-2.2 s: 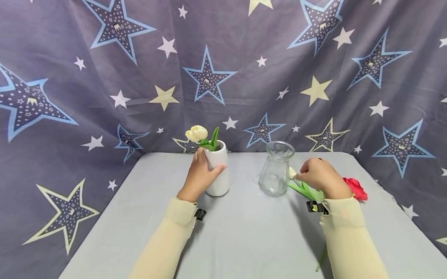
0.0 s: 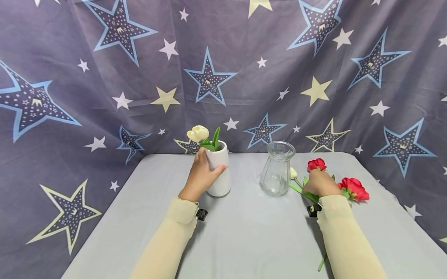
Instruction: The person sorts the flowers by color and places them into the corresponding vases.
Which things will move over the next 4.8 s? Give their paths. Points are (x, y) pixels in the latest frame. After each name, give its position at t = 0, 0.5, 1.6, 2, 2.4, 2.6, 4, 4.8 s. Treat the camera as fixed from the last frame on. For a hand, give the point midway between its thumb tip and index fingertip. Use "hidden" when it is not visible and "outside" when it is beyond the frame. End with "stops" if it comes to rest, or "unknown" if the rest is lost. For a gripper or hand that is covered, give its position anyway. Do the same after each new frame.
white tulip: (305, 193) (305, 191) (308, 185) (309, 181) (310, 175) (311, 173) (319, 157) (322, 151)
right hand: (300, 188) (298, 187) (308, 182) (309, 180) (307, 177) (304, 175) (313, 159) (316, 153)

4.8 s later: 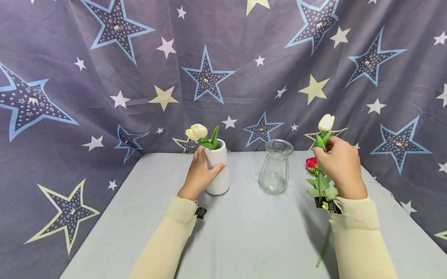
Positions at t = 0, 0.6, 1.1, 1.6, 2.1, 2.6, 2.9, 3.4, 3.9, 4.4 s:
white tulip: (320, 147) (322, 145) (322, 140) (314, 133) (308, 131) (305, 131) (305, 129) (301, 127) (295, 127) (286, 129)
right hand: (314, 150) (318, 142) (317, 137) (312, 132) (305, 133) (303, 131) (304, 127) (300, 126) (297, 128) (286, 130)

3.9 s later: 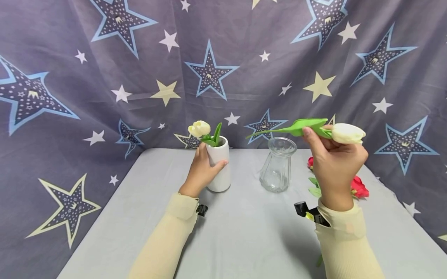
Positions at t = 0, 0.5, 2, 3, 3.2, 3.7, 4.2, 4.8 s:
white tulip: (303, 127) (293, 129) (267, 129) (257, 133) (254, 134) (245, 137) (242, 139) (237, 141)
right hand: (305, 128) (294, 130) (267, 131) (256, 135) (253, 136) (247, 140) (243, 141) (239, 144)

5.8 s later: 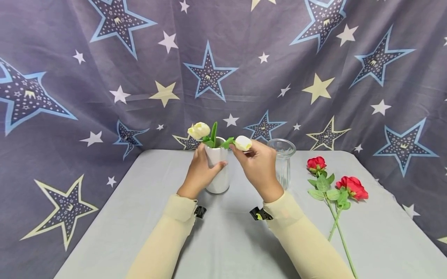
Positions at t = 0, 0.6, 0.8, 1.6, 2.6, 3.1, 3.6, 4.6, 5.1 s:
white tulip: (228, 143) (220, 141) stops
left hand: (211, 152) (211, 151) (211, 151) (210, 151) (210, 151) (211, 151) (210, 152) (216, 179) (245, 169)
right hand: (228, 145) (219, 140) (217, 140) (215, 142) (215, 143) (214, 143) (216, 143) (241, 149) (272, 150)

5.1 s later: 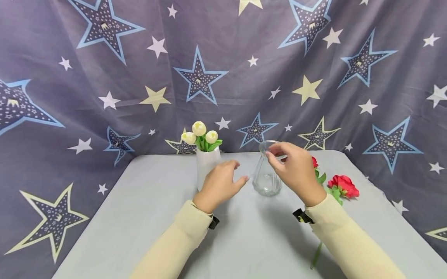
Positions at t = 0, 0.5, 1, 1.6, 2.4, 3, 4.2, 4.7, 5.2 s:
red rose: (320, 179) (320, 179) (320, 179) (320, 179) (320, 179) (316, 182) (315, 181) (314, 177) (315, 171)
left hand: (237, 172) (250, 167) (259, 161) (262, 163) (262, 167) stops
right hand: (262, 152) (293, 151) (308, 154) (310, 171) (313, 185) (313, 180) (313, 185) (313, 180) (309, 170)

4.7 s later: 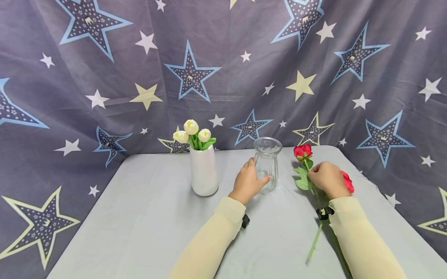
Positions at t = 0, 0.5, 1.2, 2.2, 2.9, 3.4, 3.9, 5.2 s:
red rose: (309, 175) (310, 169) (314, 160) (322, 152) (326, 144) (332, 135) (345, 129) (367, 127)
right hand: (308, 177) (304, 167) (307, 154) (316, 141) (321, 133) (328, 129) (342, 127) (368, 125)

